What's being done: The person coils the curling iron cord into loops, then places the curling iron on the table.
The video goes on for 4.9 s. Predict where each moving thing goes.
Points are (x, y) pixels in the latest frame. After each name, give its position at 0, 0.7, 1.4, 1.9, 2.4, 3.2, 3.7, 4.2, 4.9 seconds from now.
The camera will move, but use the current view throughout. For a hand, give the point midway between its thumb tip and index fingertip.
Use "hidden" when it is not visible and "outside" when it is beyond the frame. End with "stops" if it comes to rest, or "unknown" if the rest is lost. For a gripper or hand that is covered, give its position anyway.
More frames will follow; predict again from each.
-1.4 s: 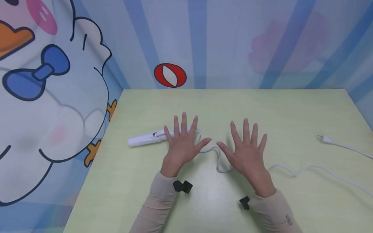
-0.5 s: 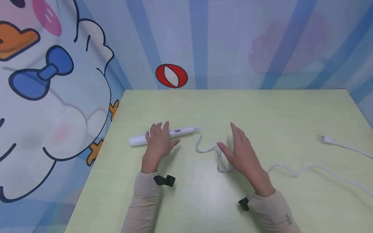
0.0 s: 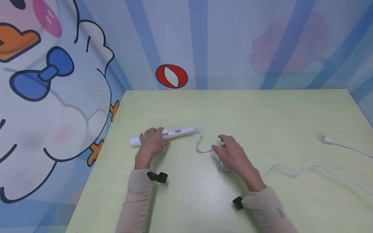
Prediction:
white curling iron with cord: (163, 136) (163, 136) (167, 134) (180, 142) (181, 148) (178, 136) (177, 132) (179, 143) (179, 142)
left hand: (168, 134) (167, 134) (170, 132) (180, 141) (183, 147) (179, 137) (178, 133) (181, 142) (182, 141)
right hand: (214, 139) (205, 150) (207, 147) (213, 143) (211, 132) (206, 131) (207, 140) (215, 138) (210, 131)

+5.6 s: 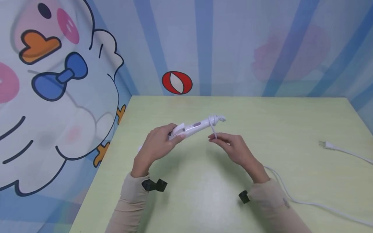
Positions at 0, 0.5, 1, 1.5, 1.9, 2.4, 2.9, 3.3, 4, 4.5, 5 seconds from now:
white curling iron with cord: (180, 133) (183, 142) (187, 151) (185, 139) (183, 133) (186, 135) (188, 138) (188, 145) (188, 136) (187, 129) (190, 136)
left hand: (183, 132) (186, 142) (189, 149) (187, 139) (184, 132) (188, 132) (190, 141) (190, 146) (191, 137) (189, 129) (194, 137)
right hand: (209, 138) (217, 134) (216, 129) (213, 129) (210, 132) (212, 133) (215, 132) (215, 129) (213, 128) (212, 135) (216, 133)

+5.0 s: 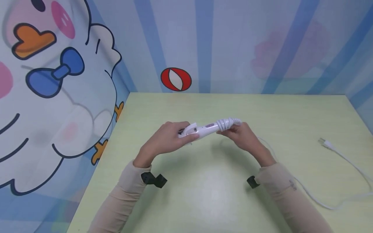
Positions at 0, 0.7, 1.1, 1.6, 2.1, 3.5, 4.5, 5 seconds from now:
white curling iron with cord: (189, 134) (193, 146) (192, 137) (191, 129) (194, 133) (192, 155) (194, 142) (185, 122)
left hand: (193, 135) (196, 148) (196, 137) (194, 129) (198, 134) (196, 155) (196, 142) (188, 123)

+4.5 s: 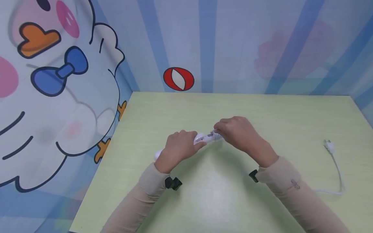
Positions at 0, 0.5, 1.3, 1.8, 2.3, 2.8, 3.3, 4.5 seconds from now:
white curling iron with cord: (196, 142) (188, 121) (199, 141) (202, 149) (198, 138) (194, 127) (198, 135) (201, 140)
left hand: (198, 142) (190, 123) (202, 141) (203, 149) (201, 139) (197, 128) (201, 133) (204, 140)
right hand: (213, 130) (218, 132) (222, 127) (221, 128) (220, 127) (216, 132) (219, 132) (221, 130)

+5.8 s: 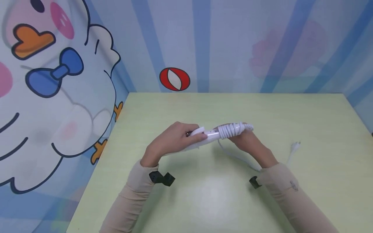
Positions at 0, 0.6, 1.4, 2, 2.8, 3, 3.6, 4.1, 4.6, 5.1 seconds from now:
white curling iron with cord: (198, 139) (199, 150) (195, 135) (195, 128) (198, 148) (198, 151) (199, 144) (196, 131) (198, 132) (200, 146)
left hand: (200, 137) (201, 150) (196, 136) (196, 128) (200, 147) (200, 149) (201, 144) (197, 132) (200, 130) (202, 144)
right hand: (219, 131) (218, 132) (215, 134) (212, 135) (219, 137) (218, 137) (215, 136) (214, 138) (212, 136) (217, 135)

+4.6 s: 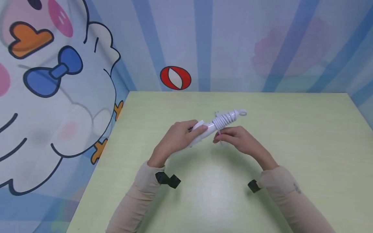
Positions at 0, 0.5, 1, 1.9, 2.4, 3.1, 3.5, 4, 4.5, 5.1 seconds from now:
white curling iron with cord: (199, 132) (202, 146) (203, 156) (196, 131) (198, 133) (202, 153) (204, 157) (200, 140) (196, 129) (202, 142)
left hand: (201, 130) (204, 144) (204, 154) (197, 131) (199, 132) (204, 151) (206, 156) (202, 140) (198, 128) (204, 139)

